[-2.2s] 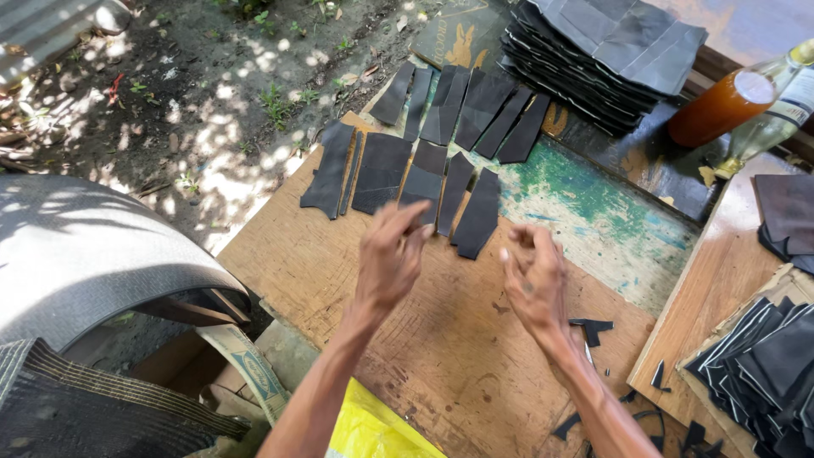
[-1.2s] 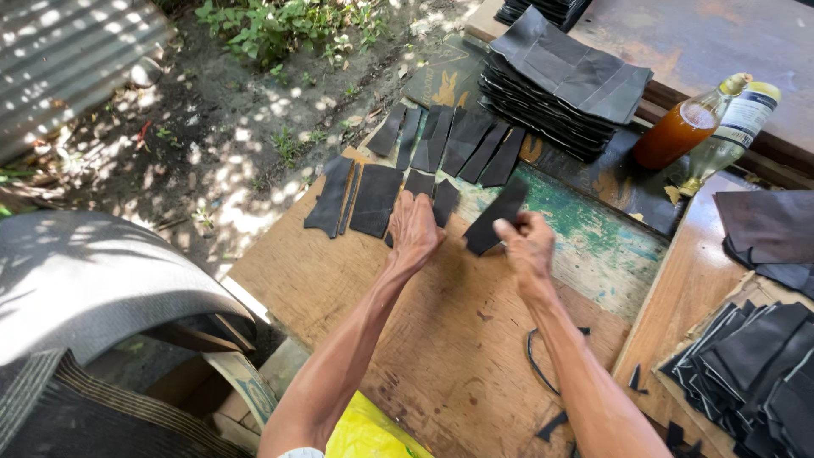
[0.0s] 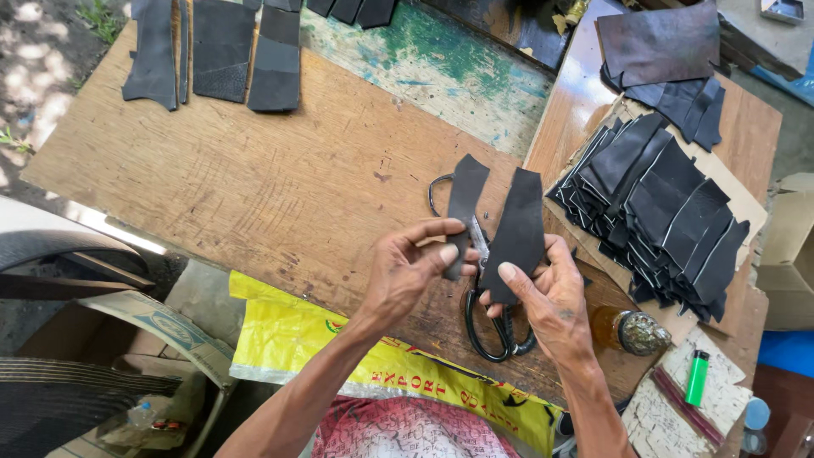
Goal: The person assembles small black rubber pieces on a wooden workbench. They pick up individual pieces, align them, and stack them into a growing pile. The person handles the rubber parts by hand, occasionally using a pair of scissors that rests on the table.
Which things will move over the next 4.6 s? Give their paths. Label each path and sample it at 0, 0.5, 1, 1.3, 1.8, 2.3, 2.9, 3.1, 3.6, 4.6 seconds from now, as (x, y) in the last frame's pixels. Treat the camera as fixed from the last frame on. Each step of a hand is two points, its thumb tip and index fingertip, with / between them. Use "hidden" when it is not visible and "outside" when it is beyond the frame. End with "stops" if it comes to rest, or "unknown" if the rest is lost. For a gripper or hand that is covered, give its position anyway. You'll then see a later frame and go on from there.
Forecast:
wide tapered black rubber piece: (516, 237) (529, 213) (518, 217) (518, 219) (517, 218) (519, 219) (521, 218) (521, 220) (519, 215) (512, 225)
narrow pointed black rubber piece: (463, 207) (476, 208) (481, 210) (482, 212) (482, 212) (484, 212) (480, 211) (481, 212) (482, 204) (473, 223)
left hand: (452, 251)/(460, 225) (472, 269)/(478, 225) (476, 269)/(482, 227) (477, 272)/(483, 229) (475, 273)/(483, 231) (476, 273)/(483, 231) (474, 275)/(482, 228) (476, 275)/(480, 229) (477, 260)/(482, 227) (477, 272)/(476, 220)
right hand: (505, 265)/(519, 245) (513, 260)/(534, 231) (507, 262)/(526, 233) (505, 263)/(525, 235) (504, 264)/(524, 235) (504, 264)/(524, 235) (502, 264)/(525, 240) (500, 264)/(523, 244) (504, 263)/(533, 226) (495, 278)/(505, 248)

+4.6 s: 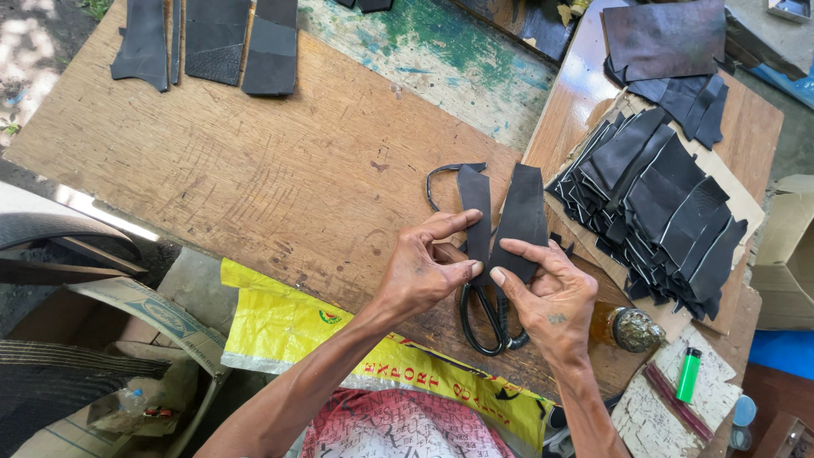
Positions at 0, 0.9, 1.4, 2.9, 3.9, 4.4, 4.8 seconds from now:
wide tapered black rubber piece: (520, 224) (511, 243) (513, 255) (508, 267) (507, 270) (506, 277) (503, 279)
narrow pointed black rubber piece: (477, 219) (473, 233) (475, 248) (472, 253) (473, 258) (473, 264) (472, 271)
left hand: (478, 268)/(479, 214) (472, 267)/(477, 227) stops

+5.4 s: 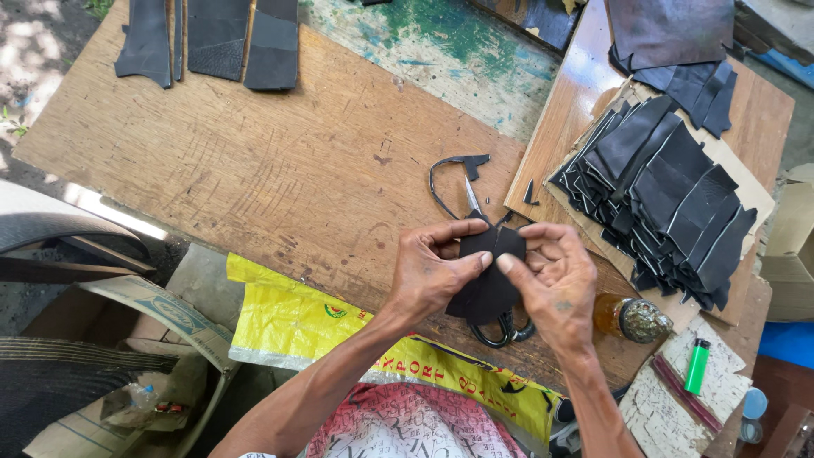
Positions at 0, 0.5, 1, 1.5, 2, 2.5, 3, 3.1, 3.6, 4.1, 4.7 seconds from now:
wide tapered black rubber piece: (501, 274) (504, 279) (503, 279) (504, 281) (504, 253) (509, 244) (508, 242) (504, 245) (493, 262) (493, 268) (490, 272)
narrow pointed black rubber piece: (471, 270) (473, 274) (471, 274) (473, 277) (472, 248) (480, 229) (479, 228) (475, 234) (469, 246) (471, 249) (464, 260)
left hand: (487, 258)/(484, 226) (483, 247)/(491, 225) (483, 241)/(485, 226) (484, 245)/(482, 231) (461, 206)/(458, 196) (431, 183)/(460, 203) (459, 204)/(464, 204) (472, 215)/(466, 206) (487, 236)/(483, 210) (485, 230)/(479, 214) (483, 224)/(480, 209)
right hand: (503, 262)/(520, 227) (507, 254)/(512, 226) (507, 248)/(512, 231) (510, 249)/(514, 231) (510, 252)/(509, 219) (525, 245)/(520, 216) (522, 247)/(517, 222) (520, 244)/(514, 226) (514, 222)/(510, 220) (516, 224)/(513, 220) (506, 229)/(504, 223)

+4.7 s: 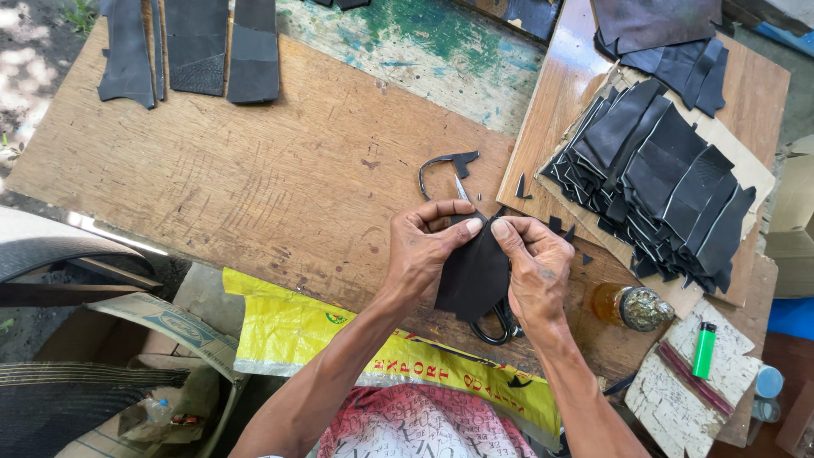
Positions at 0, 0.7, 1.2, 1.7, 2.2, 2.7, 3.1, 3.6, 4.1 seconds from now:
wide tapered black rubber piece: (486, 272) (485, 276) (484, 266) (473, 253) (453, 245) (508, 240) (505, 238) (516, 220) (518, 225)
narrow pointed black rubber piece: (459, 262) (457, 268) (457, 261) (447, 244) (422, 232) (479, 219) (475, 220) (487, 204) (486, 211)
rectangular black rubber piece: (254, 51) (254, 51) (254, 51) (254, 51) (254, 51) (255, 29) (299, 39) (423, 204) (435, 214)
left hand: (475, 224)/(472, 209) (474, 228)/(471, 212) (472, 223)/(466, 211) (455, 221)/(439, 212) (430, 218)/(404, 193) (283, 61)/(241, 51) (289, 84)/(267, 41) (437, 256)/(432, 197) (447, 273)/(446, 206)
right hand: (499, 227)/(497, 222) (499, 227)/(495, 224) (490, 222)/(488, 217) (470, 227)/(464, 222) (447, 269)/(441, 251) (471, 276)/(476, 257) (469, 266)/(466, 248) (480, 253)/(479, 232) (483, 262)/(486, 228)

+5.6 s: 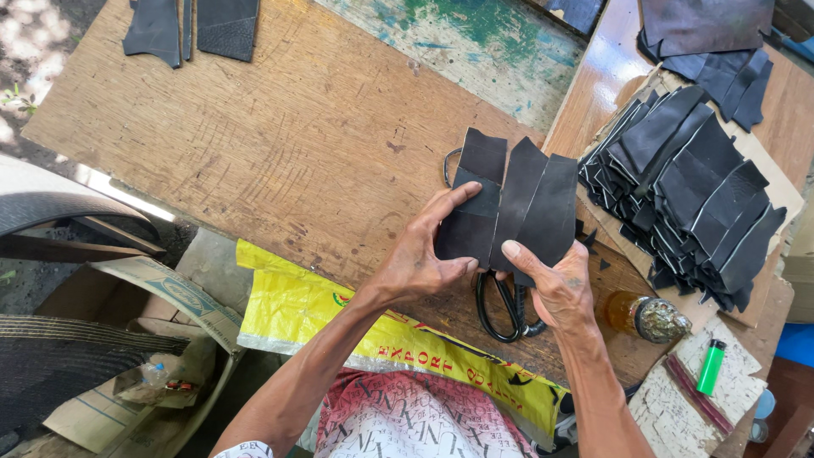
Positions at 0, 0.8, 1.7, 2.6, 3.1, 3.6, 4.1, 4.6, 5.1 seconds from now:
wide tapered black rubber piece: (549, 215) (549, 218) (550, 220) (542, 235) (563, 258) (587, 291) (585, 298) (575, 296) (574, 291)
narrow pointed black rubber piece: (516, 200) (518, 201) (520, 202) (518, 213) (541, 230) (560, 258) (558, 265) (546, 266) (546, 260)
rectangular black rubber piece: (472, 198) (468, 200) (468, 201) (481, 200) (498, 227) (516, 260) (500, 268) (494, 264) (494, 257)
left hand: (472, 266)/(477, 185) (476, 256)/(472, 187) (479, 244)/(470, 186) (485, 256)/(492, 190) (496, 278)/(500, 206) (505, 308)/(532, 249) (502, 307)/(526, 250) (501, 297)/(515, 249) (504, 291)/(511, 248)
right hand: (508, 247)/(511, 225) (495, 255)/(507, 232) (496, 255)/(512, 231) (544, 259)/(576, 222) (529, 272)/(542, 230) (542, 310)/(559, 262) (537, 313)/(554, 265) (522, 317)/(542, 267) (516, 312)/(538, 266)

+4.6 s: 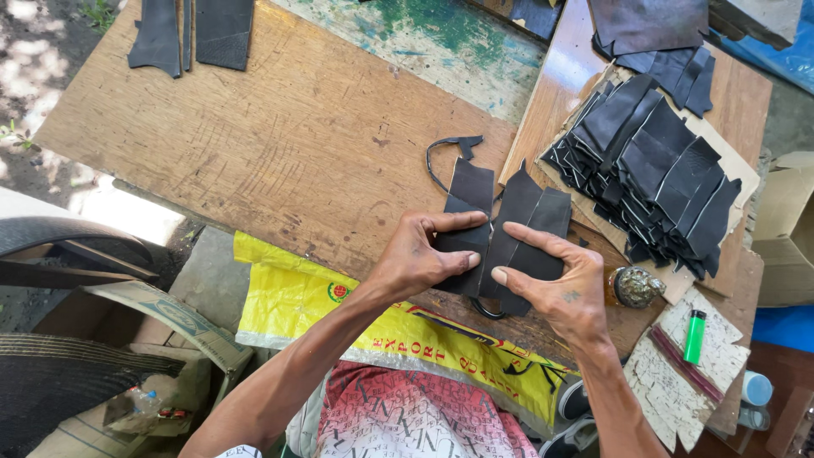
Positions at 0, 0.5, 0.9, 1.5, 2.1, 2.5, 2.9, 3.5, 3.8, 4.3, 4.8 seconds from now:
rectangular black rubber piece: (464, 226) (464, 223) (465, 224) (463, 227) (468, 221) (473, 228) (475, 225) (474, 225) (474, 225) (479, 229) (481, 227)
left hand: (476, 260)/(484, 218) (479, 258)/(481, 220) (479, 255)/(486, 219) (480, 251)/(487, 218) (482, 252)/(488, 218) (483, 255)/(494, 210) (488, 243)/(503, 206) (486, 244)/(500, 208) (488, 246)/(499, 208) (497, 237)/(505, 201) (500, 237)/(506, 201)
right hand: (496, 275)/(509, 228) (490, 272)/(505, 228) (494, 267)/(506, 229) (495, 260)/(507, 229) (495, 259)/(508, 231) (498, 268)/(511, 225) (506, 257)/(518, 221) (504, 258)/(514, 225) (502, 257)/(515, 226) (515, 252)/(524, 220) (517, 250)/(526, 219)

